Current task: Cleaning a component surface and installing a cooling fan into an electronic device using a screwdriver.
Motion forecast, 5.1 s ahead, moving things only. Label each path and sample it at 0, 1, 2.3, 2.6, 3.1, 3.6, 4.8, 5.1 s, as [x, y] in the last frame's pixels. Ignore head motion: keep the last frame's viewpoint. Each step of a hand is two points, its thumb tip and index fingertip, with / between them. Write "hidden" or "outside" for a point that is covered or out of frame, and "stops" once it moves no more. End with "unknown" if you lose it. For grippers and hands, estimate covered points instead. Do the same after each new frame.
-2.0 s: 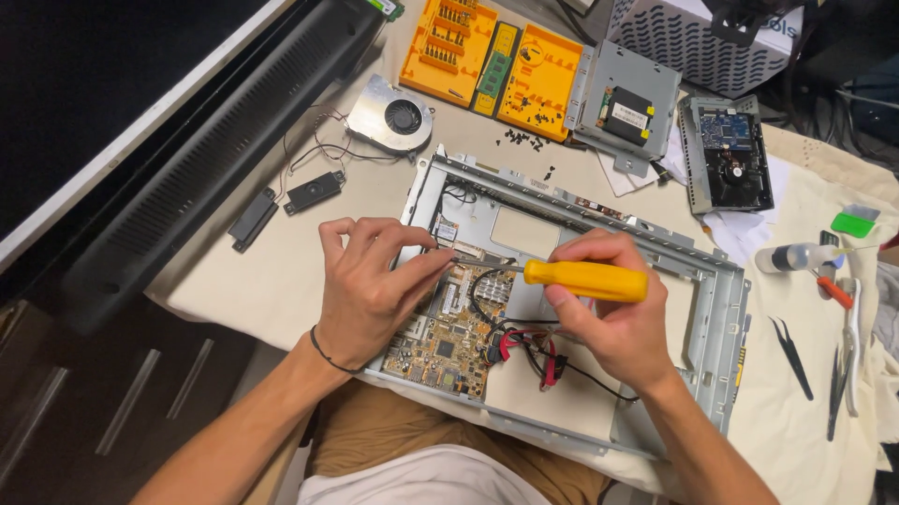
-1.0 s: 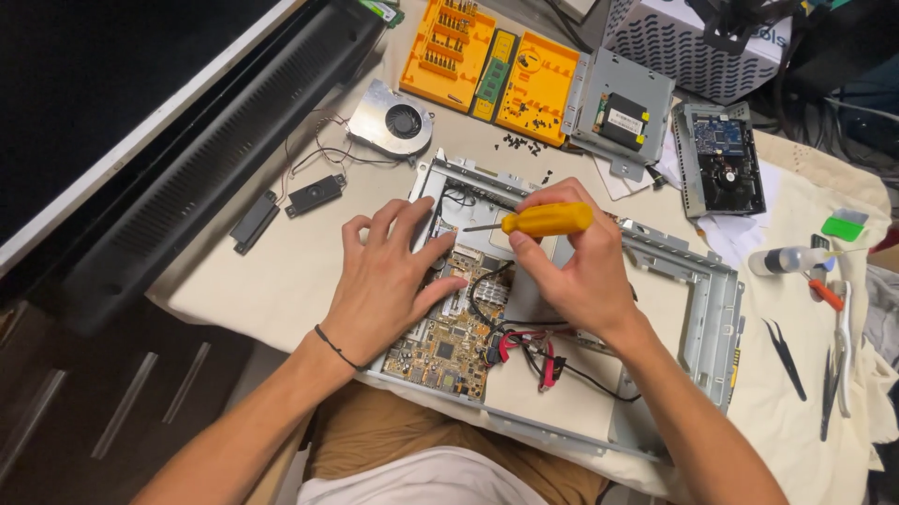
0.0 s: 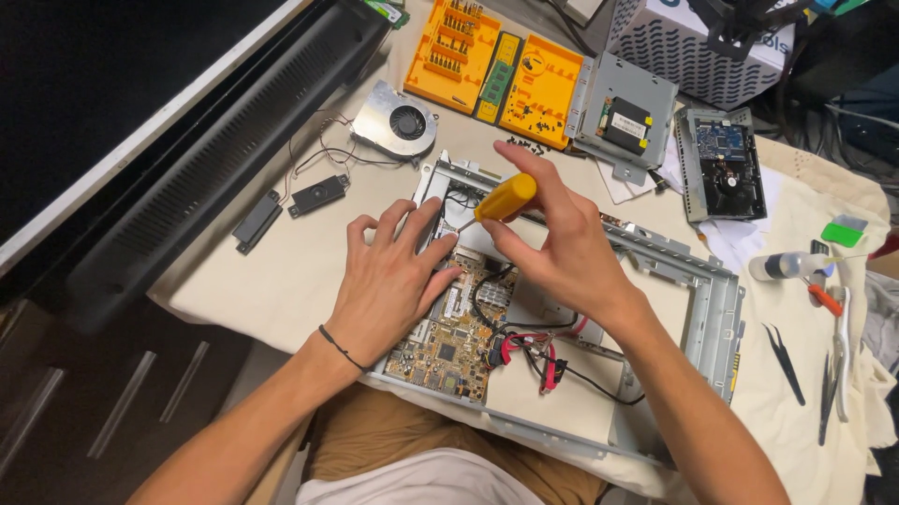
yellow-handled screwdriver: [500, 201] [481, 199] [489, 195] [483, 199] [482, 198] [478, 197] [484, 202] [484, 203]
right hand: [490, 224]/[495, 146] [477, 197]/[490, 184] [490, 202]/[510, 184] [479, 210]/[490, 194] [477, 210]/[493, 204] [475, 214]/[483, 205] [487, 219]/[498, 203] [486, 217]/[494, 202]

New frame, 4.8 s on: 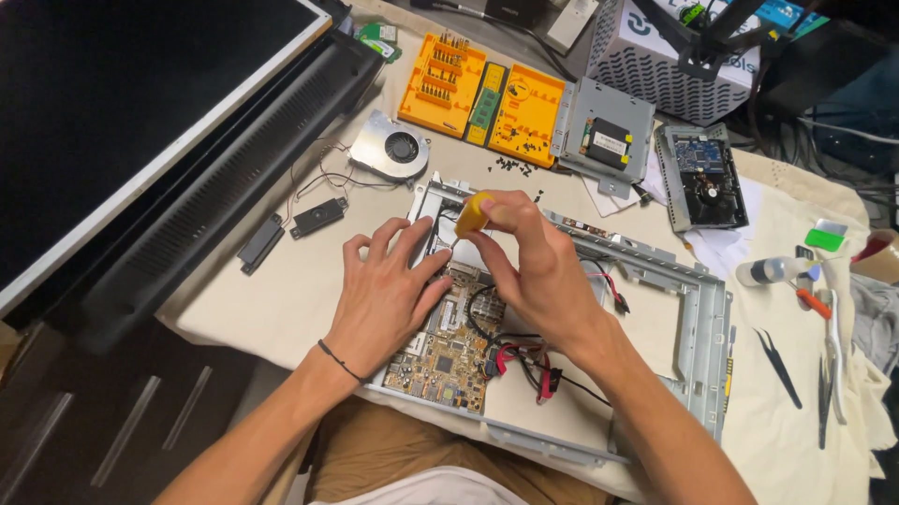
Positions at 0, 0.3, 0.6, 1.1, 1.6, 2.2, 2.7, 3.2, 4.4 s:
yellow-handled screwdriver: [472, 216] [473, 217] [468, 224] [563, 261] [631, 331] [654, 327] [658, 322] [639, 331] [592, 350]
left hand: [450, 278]/[445, 257] [450, 279]/[445, 258] [452, 278]/[445, 258] [450, 278]/[443, 259] [447, 279]/[442, 248] [444, 277]/[437, 247] [453, 294]/[450, 269] [481, 357]/[480, 337] [482, 362]/[472, 347]
right hand: [476, 232]/[484, 216] [475, 231]/[481, 216] [468, 242]/[471, 230] [560, 274]/[605, 230] [630, 338]/[684, 336] [650, 330]/[681, 343] [657, 326]/[682, 348] [637, 337]/[657, 324] [588, 353]/[579, 339]

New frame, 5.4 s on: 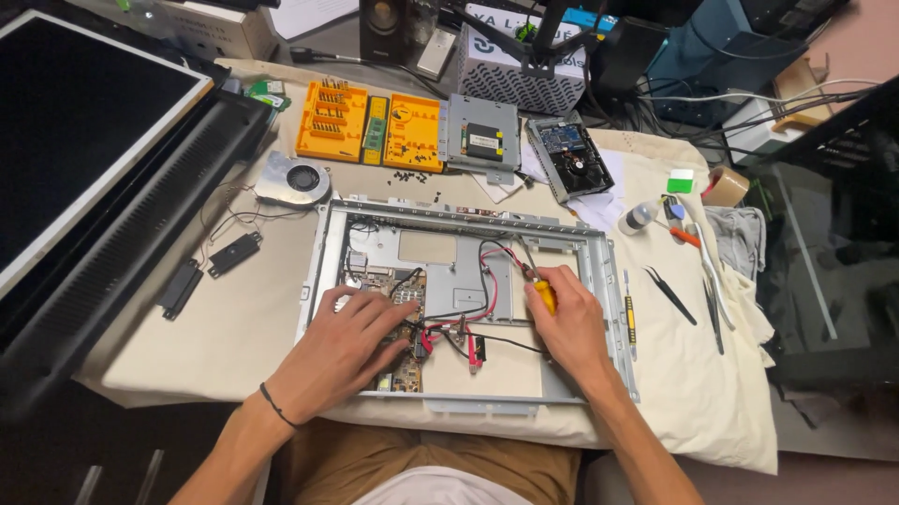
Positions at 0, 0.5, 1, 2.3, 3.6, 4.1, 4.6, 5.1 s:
yellow-handled screwdriver: [542, 290] [523, 276] [513, 269] [548, 287] stops
silver cooling fan: [292, 180] [292, 180] [298, 184] [441, 270] [442, 266] [463, 282] stops
left hand: [405, 341]/[416, 309] [373, 315]/[375, 286] [271, 206]/[310, 165] [446, 308]/[444, 228] [444, 302]/[446, 235] [461, 316]/[467, 258] [457, 319]/[460, 266] [455, 321]/[465, 271]
right hand: [531, 288]/[534, 280] [522, 286]/[522, 261] [523, 287]/[514, 267] [484, 324]/[477, 297] [485, 314]/[484, 312] [478, 328]/[500, 307] [503, 305]/[503, 303] [504, 307]/[491, 288]

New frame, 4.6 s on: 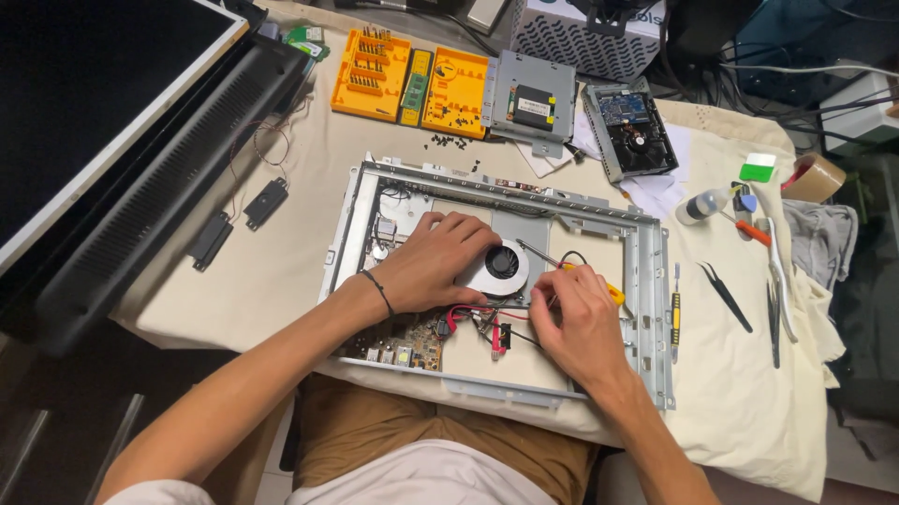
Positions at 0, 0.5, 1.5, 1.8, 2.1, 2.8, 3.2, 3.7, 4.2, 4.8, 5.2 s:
yellow-handled screwdriver: [596, 285] [596, 285] [596, 285] [596, 285] [582, 274] [580, 268] [595, 268] [624, 235] [559, 130] [519, 118] [589, 185]
small black screw: hidden hidden hidden hidden hidden hidden hidden hidden hidden [478, 142] [495, 212]
left hand: [485, 303]/[494, 246] [483, 304]/[499, 253] [490, 296]/[498, 254] [474, 270]/[476, 255] [464, 302]/[469, 279] [507, 326]/[518, 278] [511, 319]/[521, 276] [519, 322]/[515, 274] [517, 332]/[516, 280] [517, 331]/[514, 281] [491, 256]/[488, 248]
right hand: [536, 292]/[536, 291] [537, 295]/[525, 274] [525, 293]/[520, 268] [528, 292]/[527, 266] [577, 279]/[579, 268] [593, 290]/[577, 269] [594, 296]/[595, 275] [625, 261]/[638, 252] [566, 150]/[572, 140] [531, 138]/[537, 131] [632, 186]/[615, 190]

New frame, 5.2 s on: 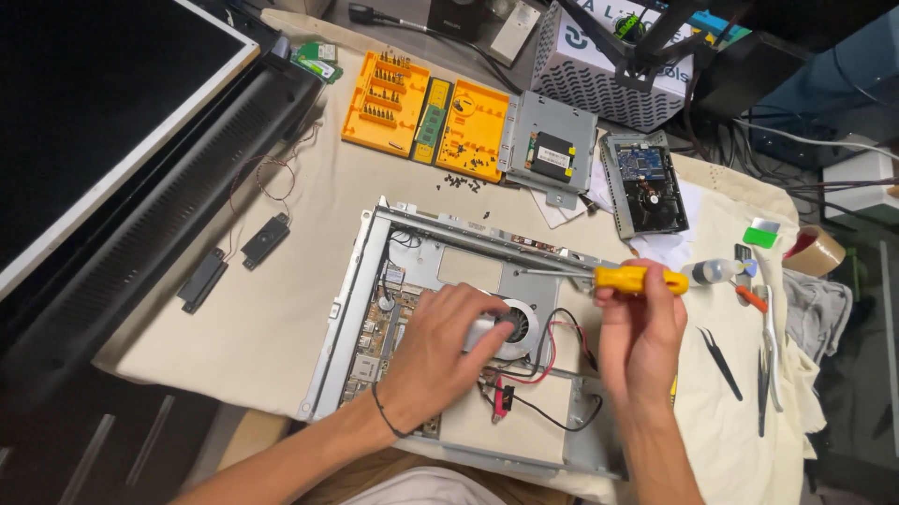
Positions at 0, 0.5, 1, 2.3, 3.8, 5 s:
yellow-handled screwdriver: [622, 279] [613, 324] [626, 353] [638, 339] [583, 298] [595, 292]
small black screw: [511, 271] [499, 317] [505, 324] [541, 309] hidden hidden
left hand: [508, 329]/[504, 315] [501, 327]/[497, 323] [505, 330]/[501, 318] [522, 358]/[514, 314] [523, 389]/[526, 335] [529, 387]/[531, 341]
right hand: [657, 268]/[637, 266] [641, 318]/[624, 313] [641, 354]/[635, 343] [644, 335]/[656, 324] [567, 297]/[578, 260] [597, 293]/[618, 282]

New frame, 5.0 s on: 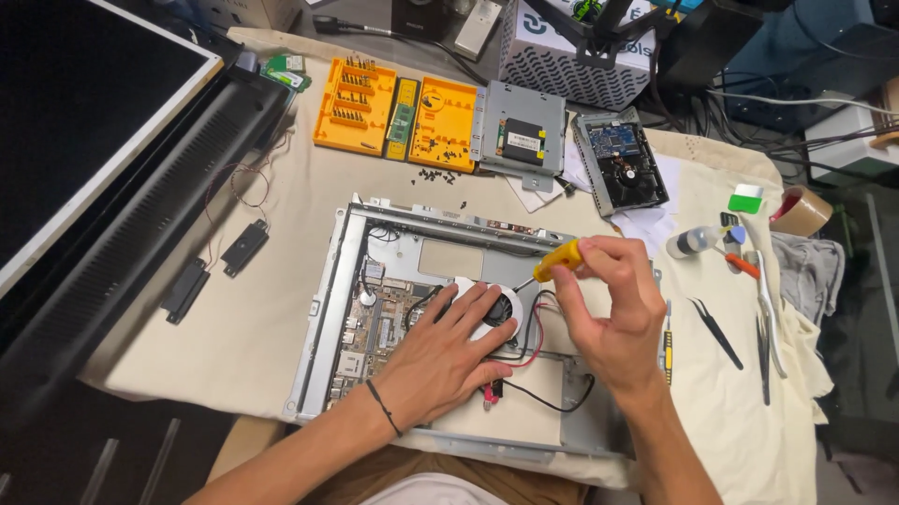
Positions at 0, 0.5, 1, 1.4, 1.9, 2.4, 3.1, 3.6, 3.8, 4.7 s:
yellow-handled screwdriver: [556, 262] [564, 272] [557, 270] [559, 267] [558, 268] [566, 264] [560, 270] [567, 272] [566, 278] [562, 277]
left hand: [511, 371]/[511, 326] [513, 374]/[511, 325] [511, 377]/[511, 325] [511, 376]/[511, 324] [510, 375]/[510, 324] [485, 328]/[482, 319] [477, 322]/[470, 318] [475, 322]/[467, 318] [473, 320]/[465, 318] [470, 318]/[460, 319]
right hand: [564, 266]/[580, 251] [564, 271]/[595, 264] [564, 278]/[584, 265] [563, 275]/[587, 262] [571, 277]/[584, 268] [583, 268]/[593, 257] [561, 280]/[582, 261] [558, 275]/[594, 267] [558, 286]/[590, 278] [556, 283]/[583, 276]

